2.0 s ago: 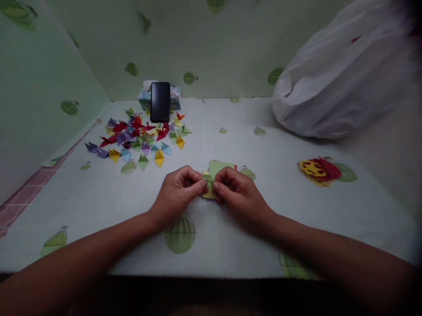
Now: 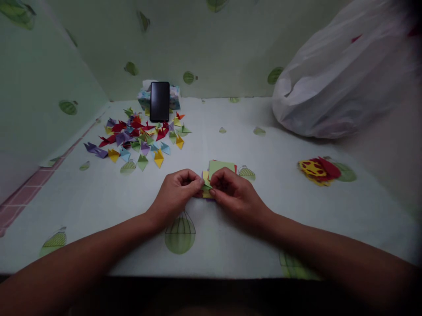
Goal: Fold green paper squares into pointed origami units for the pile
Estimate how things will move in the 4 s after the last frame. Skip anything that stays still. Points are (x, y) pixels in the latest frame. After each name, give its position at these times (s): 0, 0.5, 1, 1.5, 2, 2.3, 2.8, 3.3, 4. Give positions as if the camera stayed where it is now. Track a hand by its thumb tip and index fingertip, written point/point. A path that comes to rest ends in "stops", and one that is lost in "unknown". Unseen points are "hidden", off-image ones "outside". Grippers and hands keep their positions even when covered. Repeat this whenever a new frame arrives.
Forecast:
right hand: (211, 191)/(215, 189) (212, 189)/(218, 184) (215, 189)/(219, 185) (214, 189)/(220, 184) (213, 185)/(220, 180) (214, 179)/(215, 184) (211, 187)/(220, 196) (214, 187)/(221, 197) (209, 187)/(215, 198)

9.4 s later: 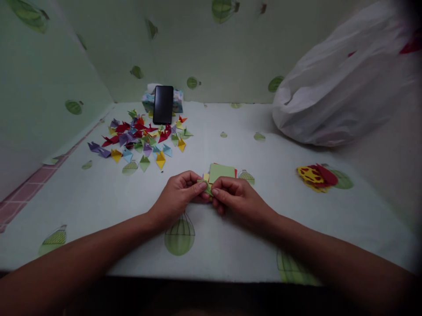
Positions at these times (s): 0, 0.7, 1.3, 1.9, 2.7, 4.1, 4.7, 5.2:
left hand: (211, 184)/(204, 186) (208, 180)/(205, 188) (207, 179)/(206, 184) (210, 185)/(205, 190) (211, 184)/(207, 189) (208, 184)/(201, 185) (207, 185)/(199, 186) (208, 187)/(201, 176)

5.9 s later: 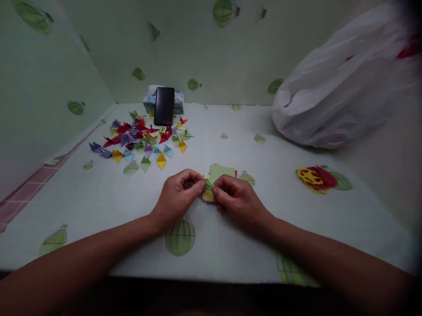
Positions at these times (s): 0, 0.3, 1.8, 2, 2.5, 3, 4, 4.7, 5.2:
left hand: (207, 182)/(205, 184) (207, 181)/(206, 181) (207, 182)/(202, 186) (207, 182)/(202, 185) (208, 184)/(202, 186) (213, 186)/(208, 192) (213, 189)/(212, 189) (211, 187)/(207, 184) (209, 187)/(208, 184)
right hand: (212, 189)/(218, 197) (213, 189)/(219, 197) (213, 192)/(217, 195) (213, 192)/(216, 195) (213, 188)/(219, 197) (213, 192)/(220, 200) (216, 191)/(219, 190) (215, 192)/(213, 188) (214, 191)/(216, 194)

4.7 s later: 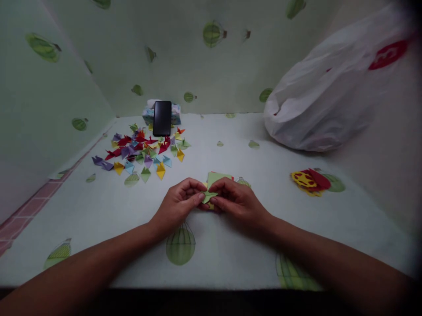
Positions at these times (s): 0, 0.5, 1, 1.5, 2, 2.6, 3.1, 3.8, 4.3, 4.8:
right hand: (212, 200)/(211, 196) (212, 199)/(213, 202) (213, 198)/(211, 195) (213, 199)/(212, 196) (213, 199)/(212, 196) (213, 198)/(211, 195) (212, 198)/(211, 196) (210, 201)/(210, 199) (211, 200)/(213, 199) (211, 198)/(217, 205)

